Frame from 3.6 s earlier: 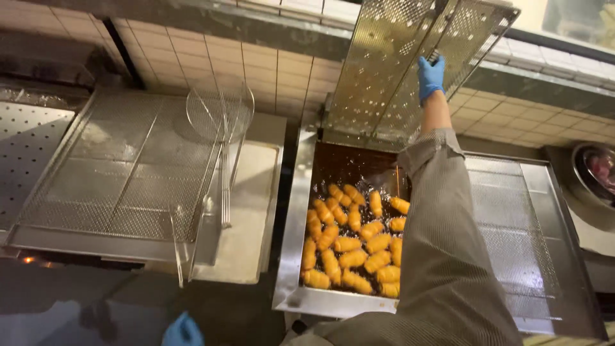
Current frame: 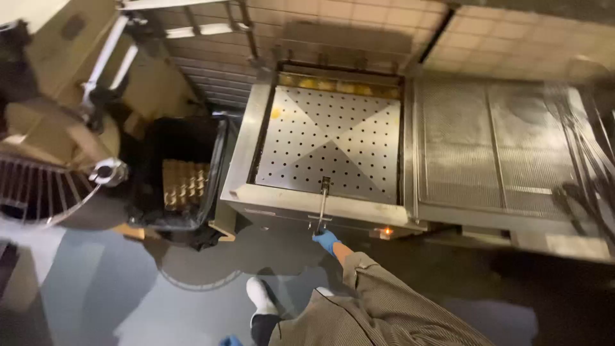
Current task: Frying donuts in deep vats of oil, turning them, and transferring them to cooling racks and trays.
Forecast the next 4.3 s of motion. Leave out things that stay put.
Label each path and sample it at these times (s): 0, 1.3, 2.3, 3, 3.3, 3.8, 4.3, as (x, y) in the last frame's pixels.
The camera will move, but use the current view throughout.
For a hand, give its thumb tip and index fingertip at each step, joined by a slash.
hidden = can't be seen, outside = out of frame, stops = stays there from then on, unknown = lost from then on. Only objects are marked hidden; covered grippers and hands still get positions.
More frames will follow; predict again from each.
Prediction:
wide perforated fryer lid: (330, 142) (368, 79) outside (339, 41) stops
wire skimmer: (591, 106) (591, 106) (591, 106) (591, 106) (591, 106) (611, 75) (570, 67)
left hand: (232, 320)/(225, 323) (222, 182)/(218, 171) (232, 231)/(229, 226) unknown
right hand: (311, 237)/(312, 233) (388, 113)/(391, 130) outside (518, 121)/(506, 121) outside outside (561, 132)/(556, 139)

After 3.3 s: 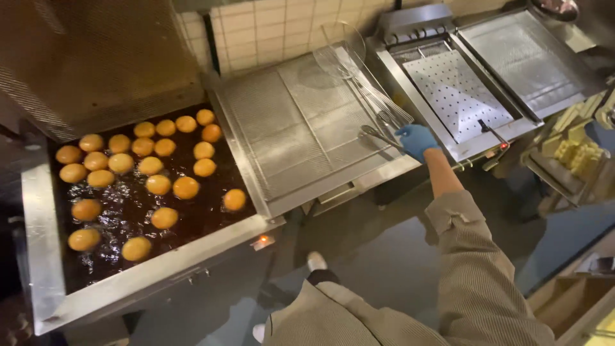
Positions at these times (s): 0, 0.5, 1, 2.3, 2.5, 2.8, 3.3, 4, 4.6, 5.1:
wire skimmer: (343, 56) (338, 60) (311, 65) (173, 234) (150, 244) (117, 203) (108, 206) (218, 143) (128, 210) (170, 160)
round donut: hidden hidden hidden hidden hidden (61, 168) (61, 168) (61, 168) (61, 168) (122, 151)
round donut: hidden hidden hidden (150, 140) (150, 140) (150, 140) (150, 140) (150, 140) (150, 140) (170, 133)
round donut: hidden hidden hidden hidden hidden hidden hidden (102, 180) (102, 180) (143, 163)
round donut: hidden hidden hidden hidden hidden (74, 181) (74, 181) (74, 181) (74, 181) (146, 161)
round donut: hidden hidden hidden (157, 161) (157, 161) (157, 161) (157, 161) (157, 161) (157, 161) (180, 152)
round donut: hidden hidden hidden (162, 233) (144, 238) (106, 217) (105, 217) (257, 130) stops
round donut: hidden hidden (213, 223) (195, 234) (172, 239) (136, 210) (140, 213) (271, 145) stops
round donut: hidden hidden hidden (185, 214) (178, 222) (140, 190) (145, 193) (293, 144) (288, 141) (288, 141)
round donut: hidden hidden hidden hidden hidden (49, 227) outside (190, 161) (172, 165) (172, 165)
round donut: hidden hidden hidden hidden hidden (4, 240) outside (164, 151) (130, 143) (130, 143)
round donut: hidden hidden hidden hidden hidden (29, 215) outside (185, 150) (171, 146) (171, 146)
round donut: hidden hidden hidden hidden hidden (89, 181) (83, 192) (263, 143) (276, 141) (276, 141)
right hand: (397, 137)/(394, 134) (396, 121)/(397, 113) (338, 114)/(339, 120) (255, 249)/(257, 254) (230, 253)/(232, 259) (196, 238)/(197, 241) (202, 261)/(204, 268) (265, 209)/(267, 215) (203, 236)/(204, 239) (211, 201)/(209, 203)

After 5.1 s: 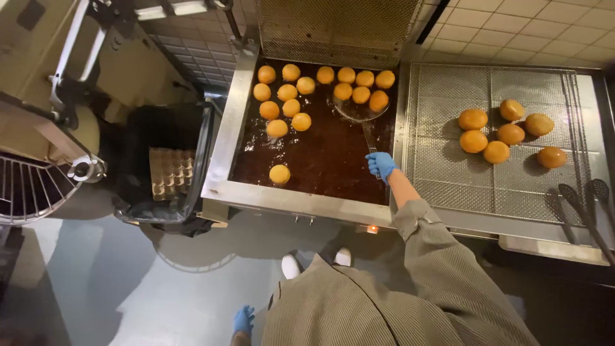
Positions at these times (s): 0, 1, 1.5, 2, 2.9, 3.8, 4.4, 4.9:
wire skimmer: (361, 101) (457, 146) (396, 113) (304, 148) (373, 108) (427, 89) (357, 125) (330, 81)
round donut: (291, 73) (291, 73) (291, 73) (291, 73) (291, 73) (291, 73) (291, 73) (341, 56)
round donut: (326, 75) (326, 75) (326, 75) (326, 75) (326, 75) (326, 75) (326, 75) (339, 75)
round donut: (306, 86) (306, 86) (306, 86) (306, 86) (379, 79) (502, 84) stops
round donut: (287, 92) (287, 92) (287, 92) (287, 92) (361, 84) (480, 90) stops
round donut: (291, 108) (291, 108) (291, 108) (291, 108) (375, 100) (480, 109) stops
round donut: (269, 111) (269, 111) (269, 111) (269, 111) (360, 106) (457, 109) stops
round donut: (277, 129) (277, 129) (277, 129) (297, 140) (393, 113) (486, 136) stops
round donut: (301, 122) (301, 122) (301, 122) (308, 133) (394, 91) (504, 108) stops
round donut: (280, 174) (280, 174) (280, 174) (273, 146) (376, 122) (461, 134) stops
round donut: (347, 75) (469, 116) (495, 118) (495, 118) (495, 118) hidden hidden hidden
round donut: (365, 79) (495, 126) (527, 116) stops
round donut: (384, 80) (485, 156) (526, 155) stops
round donut: (343, 91) (454, 130) (477, 131) (477, 131) (477, 131) hidden hidden hidden
round donut: (361, 95) (457, 152) (487, 152) stops
round donut: (379, 100) (469, 168) (507, 169) stops
left hand: (245, 298)/(251, 298) (243, 260)/(249, 260) (245, 266)/(249, 267) (245, 283)/(250, 282) (244, 271)/(248, 270) (242, 275)/(247, 274) (244, 284)/(248, 282) (265, 305)/(266, 303)
right hand: (369, 155)/(367, 156) (425, 222)/(430, 233) (404, 203)/(401, 208) (347, 202)/(347, 207) (379, 199)/(379, 204) (413, 174)/(417, 183) (392, 179)/(388, 184) (354, 133)/(359, 135)

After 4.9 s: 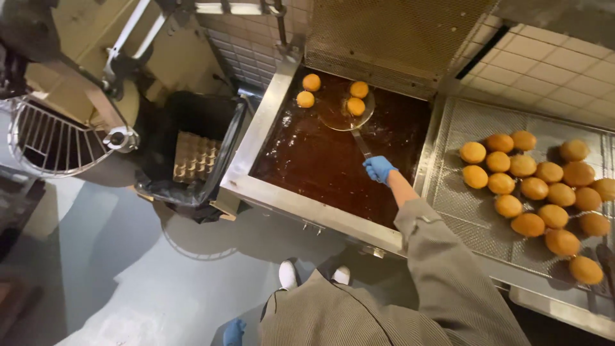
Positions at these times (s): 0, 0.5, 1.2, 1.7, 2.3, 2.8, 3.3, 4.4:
wire skimmer: (348, 108) (328, 96) (567, 230) outside (604, 181) (591, 176) (614, 173) hidden
round donut: (311, 83) (320, 69) (566, 200) hidden hidden hidden hidden hidden
round donut: (306, 99) (312, 89) (546, 219) hidden hidden hidden hidden hidden
round donut: (359, 89) (342, 76) (595, 228) hidden hidden hidden hidden hidden
round donut: (356, 107) (330, 97) (578, 243) hidden hidden hidden hidden hidden
left hand: (243, 315)/(245, 314) (238, 303)/(246, 306) (244, 259)/(247, 262) (268, 283)/(267, 281) (294, 311)/(291, 313) (288, 333)/(280, 339) (259, 317)/(263, 318) outside
right hand: (364, 161)/(368, 165) (352, 187)/(349, 192) (507, 336)/(508, 323) outside outside outside (505, 91)/(508, 96) (85, 211)/(90, 206)

